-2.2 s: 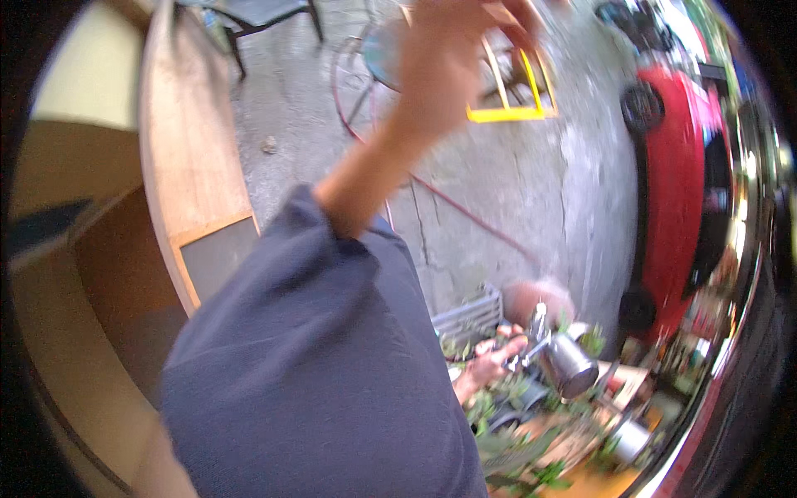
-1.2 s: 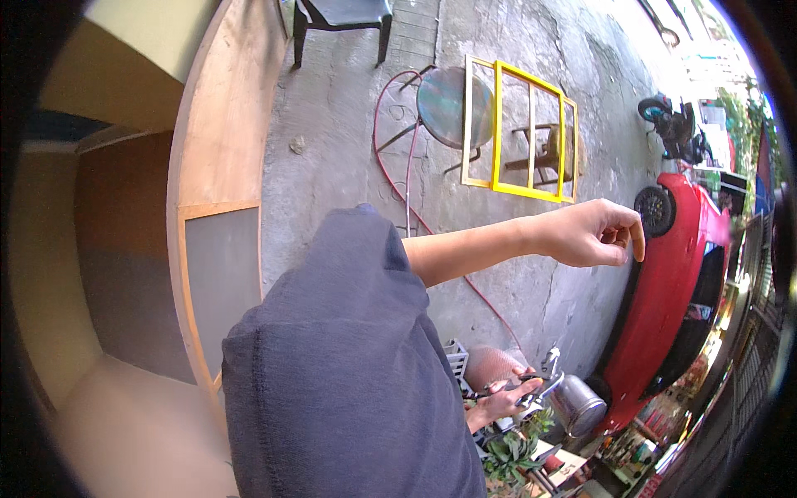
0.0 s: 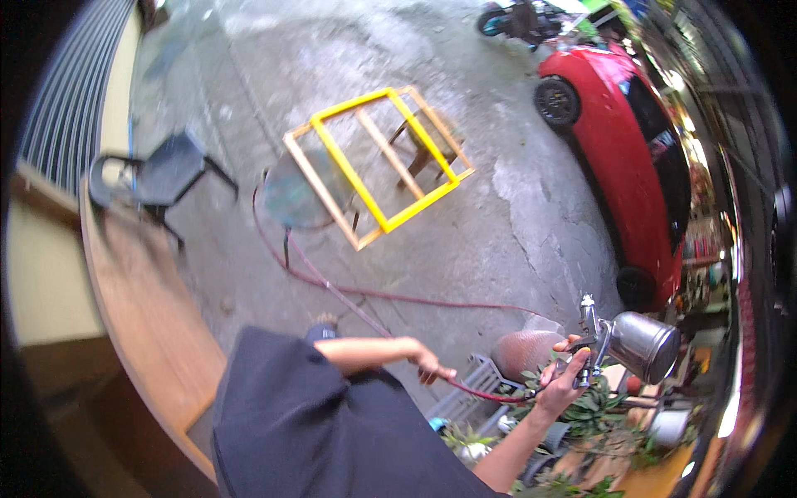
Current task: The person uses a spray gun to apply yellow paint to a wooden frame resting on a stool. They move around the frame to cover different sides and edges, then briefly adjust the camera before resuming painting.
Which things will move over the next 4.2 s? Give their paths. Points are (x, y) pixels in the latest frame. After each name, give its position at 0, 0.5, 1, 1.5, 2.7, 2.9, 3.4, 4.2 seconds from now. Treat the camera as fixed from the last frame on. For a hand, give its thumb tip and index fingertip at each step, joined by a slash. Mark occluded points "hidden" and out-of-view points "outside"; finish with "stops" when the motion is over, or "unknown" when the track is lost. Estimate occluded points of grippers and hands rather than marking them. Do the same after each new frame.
metal spray gun with paint cup: (616, 341) (641, 337) (606, 288) (588, 267) (568, 235) (583, 222) (582, 200) (578, 139)
red air hose: (430, 367) (290, 315) (315, 391) (325, 343) (379, 369) (366, 362) (354, 347) (442, 300)
left hand: (458, 371)/(430, 384) (327, 305)/(305, 320) (343, 379)/(338, 402) (357, 331)/(350, 352) (430, 343)/(417, 357) (415, 350)/(397, 353) (402, 331)/(387, 335) (481, 266)/(477, 284)
right hand: (588, 351)/(576, 340) (622, 339)/(615, 334) (587, 303)/(581, 306) (572, 279)/(568, 283) (563, 253)/(561, 251) (575, 239)/(567, 237) (574, 218)/(573, 218) (578, 154)/(579, 152)

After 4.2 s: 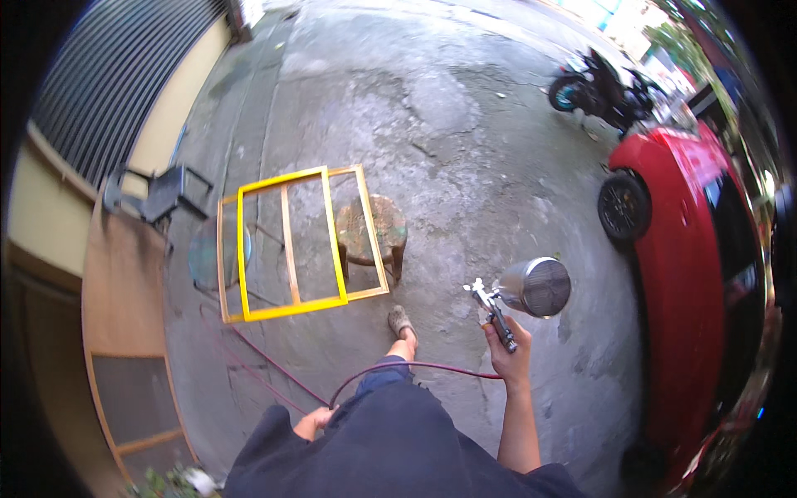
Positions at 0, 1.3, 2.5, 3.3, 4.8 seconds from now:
metal spray gun with paint cup: (508, 293) (435, 148) (393, 194) (382, 223) (372, 278)
red air hose: (331, 406) (453, 355) (420, 343) (441, 367) (465, 363)
left hand: (339, 401)/(340, 414) (455, 353)/(453, 361) (412, 345)/(417, 351) (437, 372)/(440, 375) (464, 369)/(464, 373)
right hand: (489, 324)/(496, 320) (444, 168)/(445, 171) (401, 208)/(402, 212) (393, 241)/(392, 240) (393, 288)/(394, 281)

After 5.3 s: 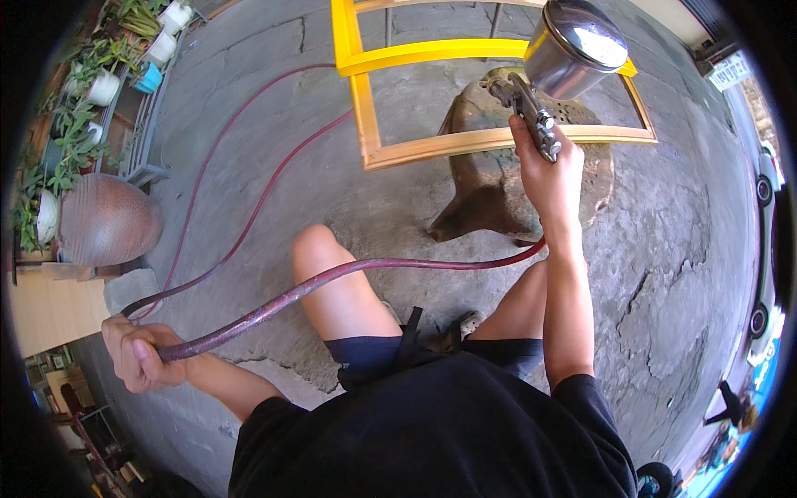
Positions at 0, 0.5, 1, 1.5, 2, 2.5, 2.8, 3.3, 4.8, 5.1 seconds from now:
metal spray gun with paint cup: (550, 77) (627, 86) (674, 102) (704, 128) (681, 109) (676, 118) (640, 107) (561, 83) (636, 241) (627, 277)
red air hose: (169, 354) (210, 363) (286, 375) (280, 364) (261, 375) (207, 377) (172, 382) (152, 391) (262, 239) (325, 214)
left hand: (139, 342)/(149, 340) (178, 346)/(182, 346) (265, 358)/(252, 354) (255, 350)/(252, 348) (232, 361)/(230, 358) (178, 363)/(192, 362) (141, 372)/(157, 368) (124, 384)/(137, 377) (245, 227)/(238, 243) (316, 211)/(305, 213)
right hand: (513, 120)/(524, 131) (599, 109)/(601, 118) (651, 110)/(646, 130) (680, 126)/(670, 142) (659, 114)/(652, 131) (656, 122)/(644, 139) (609, 124)/(601, 145) (523, 123)/(526, 138) (567, 263)/(582, 263) (568, 289)/(583, 286)

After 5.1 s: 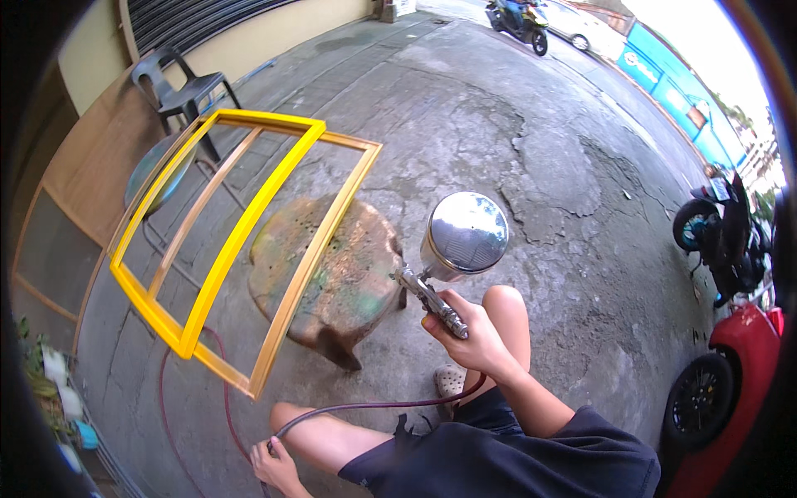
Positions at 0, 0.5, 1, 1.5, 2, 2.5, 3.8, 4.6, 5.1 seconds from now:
metal spray gun with paint cup: (446, 264) (459, 263) (450, 249) (476, 218) (476, 207) (393, 192) (389, 225) (367, 247) (326, 293)
red air hose: (279, 433) (276, 416) (284, 414) (282, 420) (307, 400) (307, 451) (302, 465) (310, 438) (377, 394)
left hand: (272, 438)/(269, 445) (275, 415)/(268, 421) (292, 412)/(282, 414) (283, 424)/(280, 416) (305, 409)/(304, 399) (291, 447)/(295, 455) (278, 453)/(283, 466) (299, 437)/(297, 442) (406, 369)/(406, 350)
right hand: (419, 326)/(430, 306) (437, 321)/(440, 304) (430, 300)/(433, 296) (446, 275)/(448, 281) (444, 267)/(445, 267) (394, 246)/(397, 245) (384, 295)/(395, 285) (369, 311)/(373, 293) (339, 352)/(348, 319)

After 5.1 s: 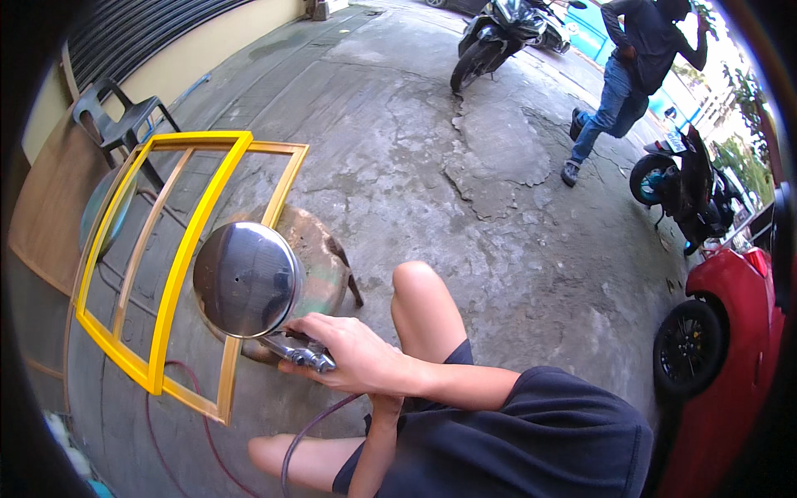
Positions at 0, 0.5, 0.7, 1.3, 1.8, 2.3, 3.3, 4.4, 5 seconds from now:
metal spray gun with paint cup: (261, 311) (272, 269) (279, 216) (368, 131) (373, 170) (333, 154) (333, 157) (316, 146) (324, 84)
red air hose: (349, 400) (357, 389) (360, 385) (331, 427) (337, 389) (377, 332) (388, 347) (333, 430) (350, 396)
left hand: (372, 369)/(368, 351) (376, 360)/(370, 337) (397, 363)/(397, 354) (337, 427)/(329, 428) (309, 314)/(291, 291) (373, 286)/(360, 264) (415, 339)/(403, 329) (334, 429)/(327, 447) (355, 394)/(345, 411)
right hand: (286, 368)/(288, 333) (296, 342)/(300, 313) (291, 302)/(295, 270) (353, 186)/(352, 193) (386, 246)/(363, 221) (361, 210)/(323, 220) (352, 210)/(336, 222) (322, 176)/(325, 186) (308, 114)/(321, 125)

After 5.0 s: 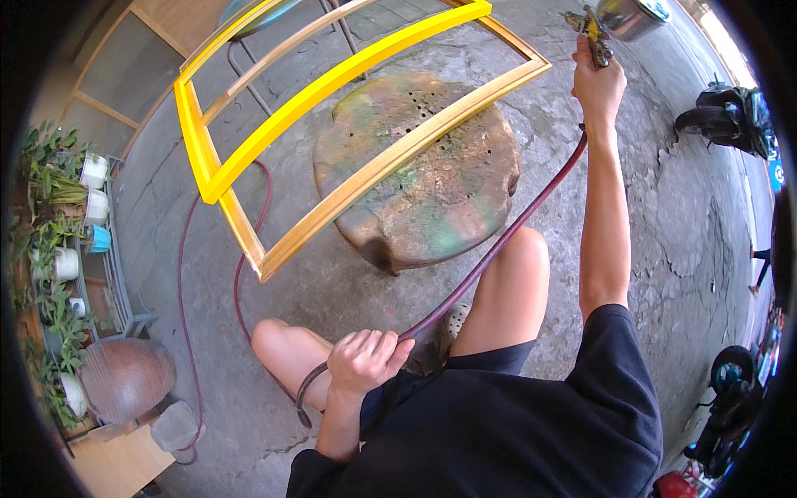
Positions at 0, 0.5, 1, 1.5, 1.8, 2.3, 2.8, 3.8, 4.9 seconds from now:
metal spray gun with paint cup: (610, 25) (527, 50) (388, 106) (232, 216) (252, 204) (341, 171) (244, 230) (303, 150) (529, 25)
red air hose: (405, 336) (338, 360) (282, 386) (251, 405) (253, 398) (249, 394) (237, 405) (248, 393) (344, 372)
left hand: (411, 339)/(388, 345) (331, 352)/(316, 371) (260, 380)/(268, 395) (227, 401)/(240, 412) (227, 391)/(238, 404) (225, 389)/(236, 403) (210, 400)/(222, 414) (227, 386)/(233, 404) (331, 370)/(318, 376)
right hand: (576, 37)/(579, 58) (497, 94)/(503, 111) (367, 180)/(381, 174) (247, 293)/(270, 285) (261, 278)/(274, 269) (322, 243)/(331, 229) (252, 299)/(265, 289) (297, 226)/(321, 223) (509, 46)/(520, 64)

